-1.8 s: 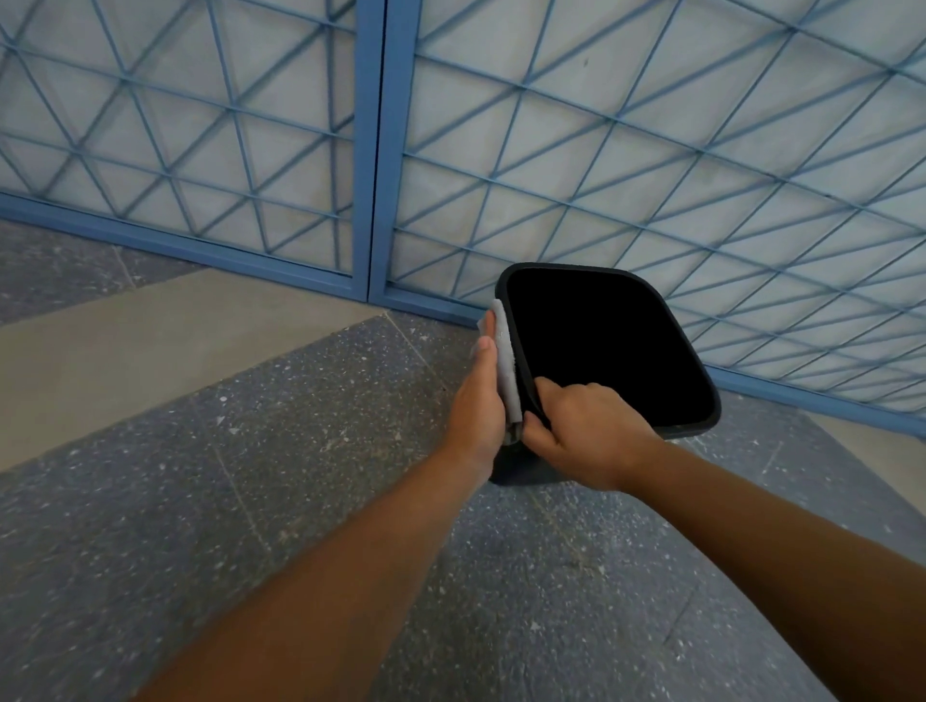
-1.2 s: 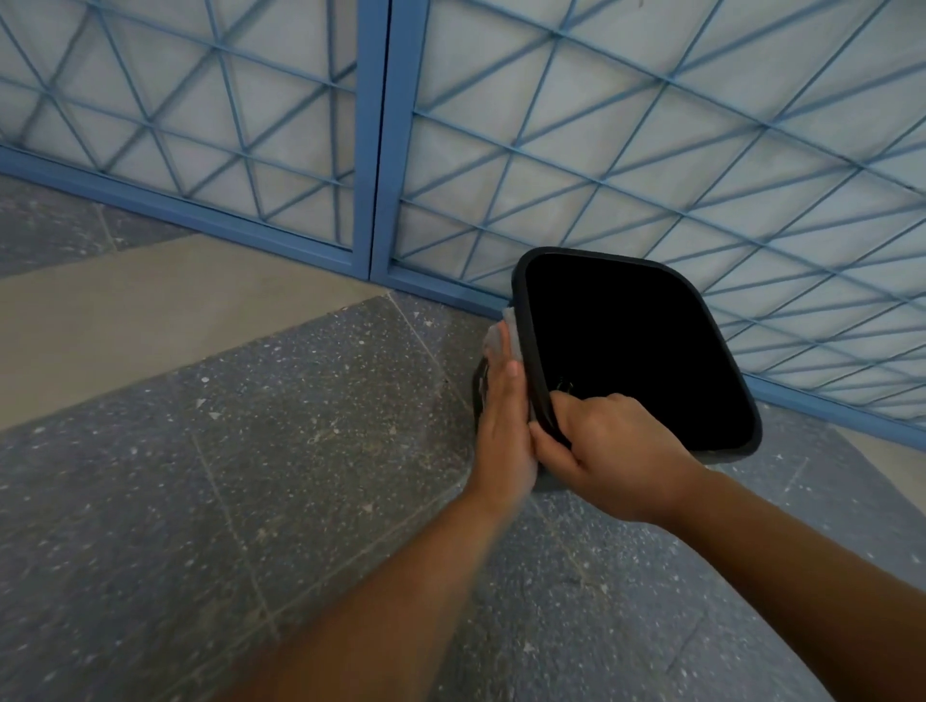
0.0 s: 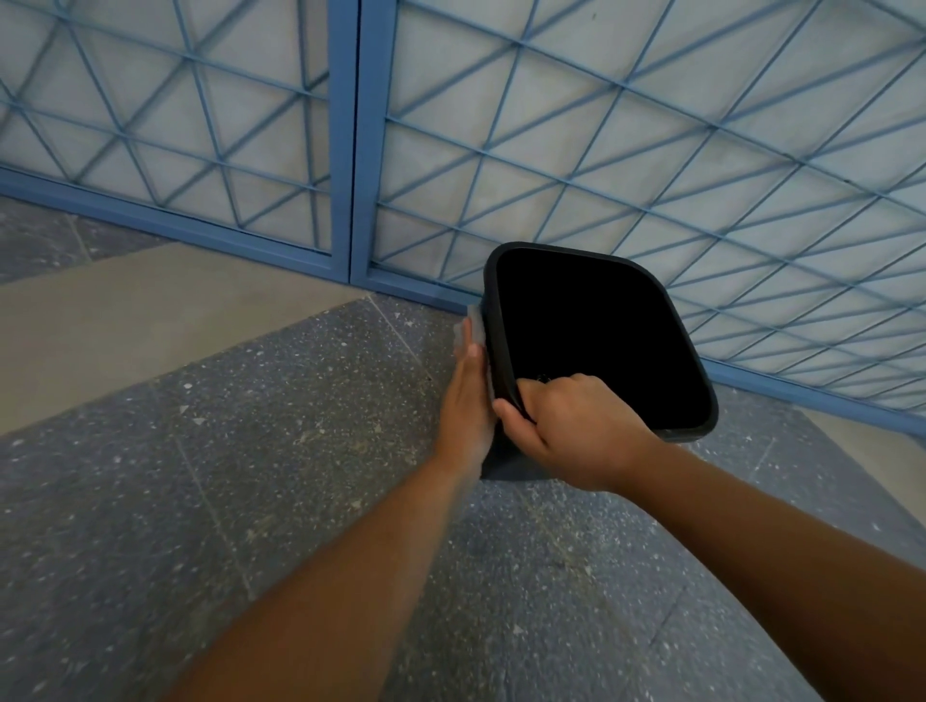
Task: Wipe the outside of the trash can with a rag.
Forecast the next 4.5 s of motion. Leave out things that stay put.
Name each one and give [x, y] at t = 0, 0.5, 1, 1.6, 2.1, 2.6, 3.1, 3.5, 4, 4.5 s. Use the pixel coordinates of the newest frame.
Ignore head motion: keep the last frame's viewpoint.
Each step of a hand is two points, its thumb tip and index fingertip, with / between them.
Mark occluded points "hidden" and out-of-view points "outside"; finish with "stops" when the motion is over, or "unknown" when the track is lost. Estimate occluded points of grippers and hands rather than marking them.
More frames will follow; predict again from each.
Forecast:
gray rag: [472, 333] [467, 331] [463, 317] [463, 314] [472, 317] [463, 315] [460, 298] [462, 309] [458, 304] [466, 305]
left hand: [479, 326]/[482, 314] [481, 335]/[481, 314] [480, 318]/[474, 292] [476, 316]/[471, 290] [475, 281]/[474, 279] [477, 308]/[465, 287] [474, 289]/[477, 279] [471, 298]/[471, 279] [475, 298]/[477, 272] [466, 288]/[476, 281]

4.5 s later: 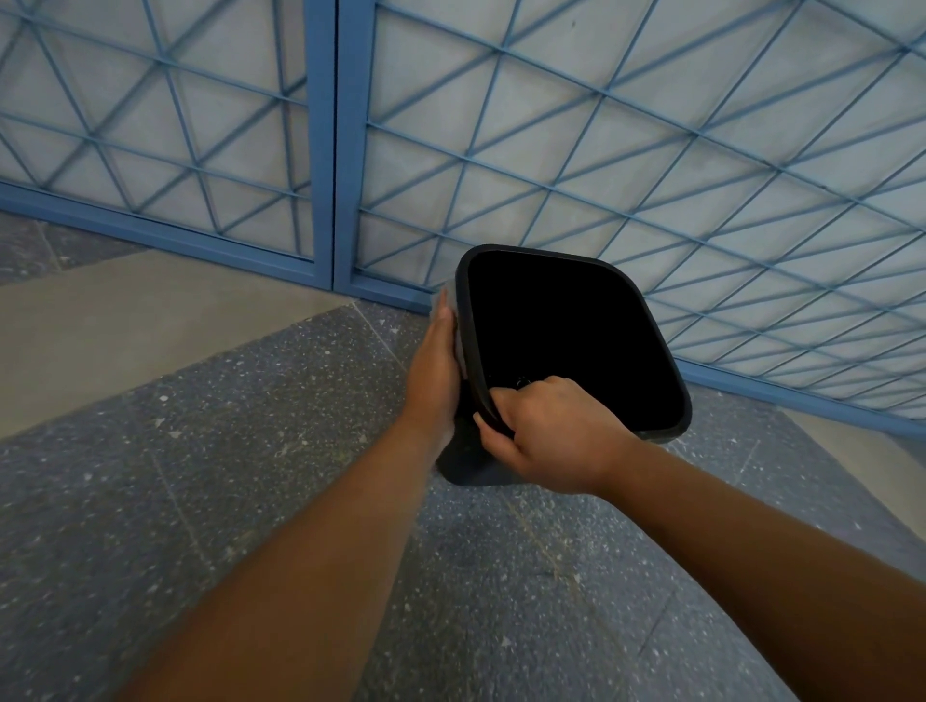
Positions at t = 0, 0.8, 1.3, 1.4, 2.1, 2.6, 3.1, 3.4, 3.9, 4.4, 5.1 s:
black plastic trash can: [564, 360] [563, 358] [540, 357] [538, 357] [524, 331] [529, 327] [539, 331] [542, 333] [539, 333] [534, 333] [534, 327]
gray rag: [450, 313] [447, 349] [393, 417] [393, 414] [439, 378] [440, 376] [440, 374] [440, 371] [451, 356] [442, 400] [442, 354]
left hand: [450, 296]/[460, 288] [459, 364]/[453, 331] [370, 408]/[358, 379] [370, 402]/[362, 375] [424, 334]/[419, 321] [428, 341]/[429, 330] [436, 353]/[427, 339] [432, 354]/[426, 333] [436, 347]/[437, 325] [427, 344]/[436, 347] [429, 341]/[431, 327]
right hand: [471, 417]/[505, 428] [469, 422]/[506, 434] [479, 420]/[518, 433] [483, 425]/[519, 434] [452, 362]/[464, 371] [460, 363]/[468, 378] [466, 369]/[477, 387] [465, 368]/[483, 389] [462, 363]/[480, 387] stops

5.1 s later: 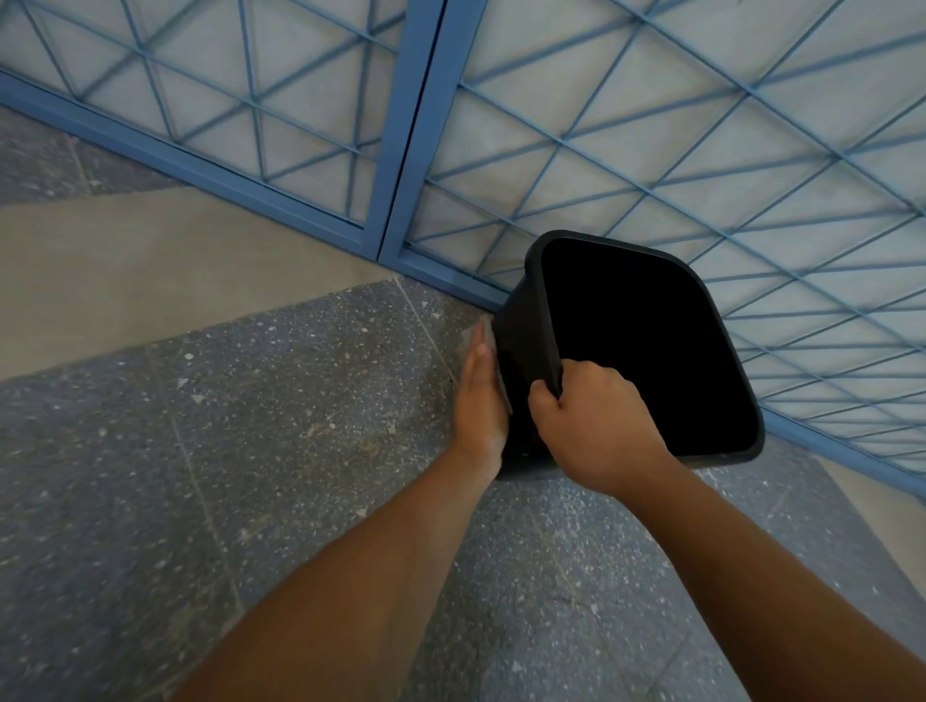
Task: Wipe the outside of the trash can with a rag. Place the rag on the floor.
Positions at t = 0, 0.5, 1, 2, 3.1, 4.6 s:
gray rag: [492, 355] [498, 324] [505, 309] [517, 352] [431, 361] [332, 361]
left hand: [483, 340]/[482, 322] [495, 328]/[494, 298] [512, 328]/[517, 290] [527, 363]/[531, 324] [449, 335]/[449, 306] [311, 334]/[294, 343]
right hand: [533, 374]/[556, 412] [531, 376]/[551, 414] [525, 355]/[546, 415] [537, 341]/[551, 400] [568, 349]/[562, 374] [367, 374]/[375, 383]

